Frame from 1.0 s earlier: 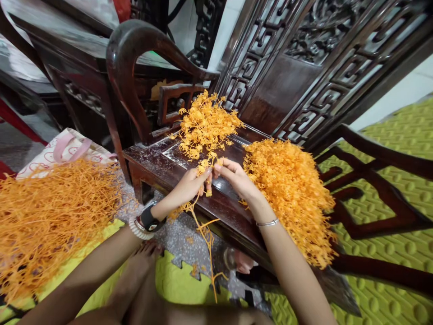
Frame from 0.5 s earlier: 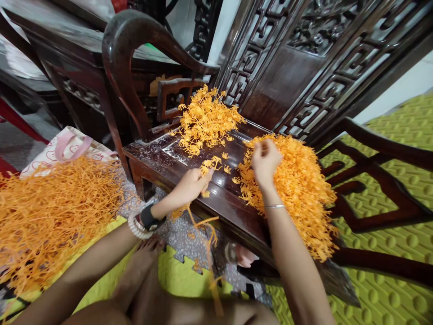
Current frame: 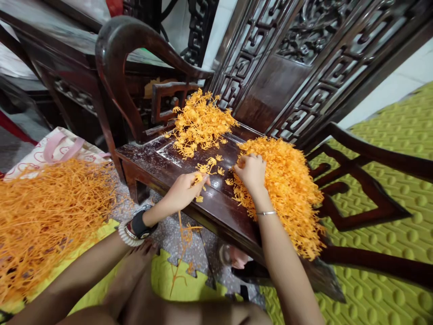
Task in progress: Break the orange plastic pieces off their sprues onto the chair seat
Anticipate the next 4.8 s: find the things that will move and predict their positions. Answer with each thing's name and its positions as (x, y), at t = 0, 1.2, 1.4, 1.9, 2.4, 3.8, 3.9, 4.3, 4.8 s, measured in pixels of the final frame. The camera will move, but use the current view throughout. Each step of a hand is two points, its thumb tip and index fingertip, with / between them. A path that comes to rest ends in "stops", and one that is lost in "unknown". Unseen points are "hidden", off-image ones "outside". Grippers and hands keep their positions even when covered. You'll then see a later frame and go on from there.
left hand: (207, 177)/(208, 186) (204, 170)/(200, 185) (204, 167)/(200, 182) (208, 167)/(202, 182) (208, 171)/(204, 185) (209, 171)/(199, 185) (209, 170)/(199, 185) (209, 175)/(202, 187) (212, 170)/(201, 184)
right hand: (237, 164)/(238, 167) (213, 156)/(212, 155) (210, 153)/(209, 155) (245, 154)/(240, 156) (225, 149)/(216, 154) (252, 150)/(250, 151) (244, 161)/(240, 154) (205, 170)/(203, 160) (214, 152)/(208, 166)

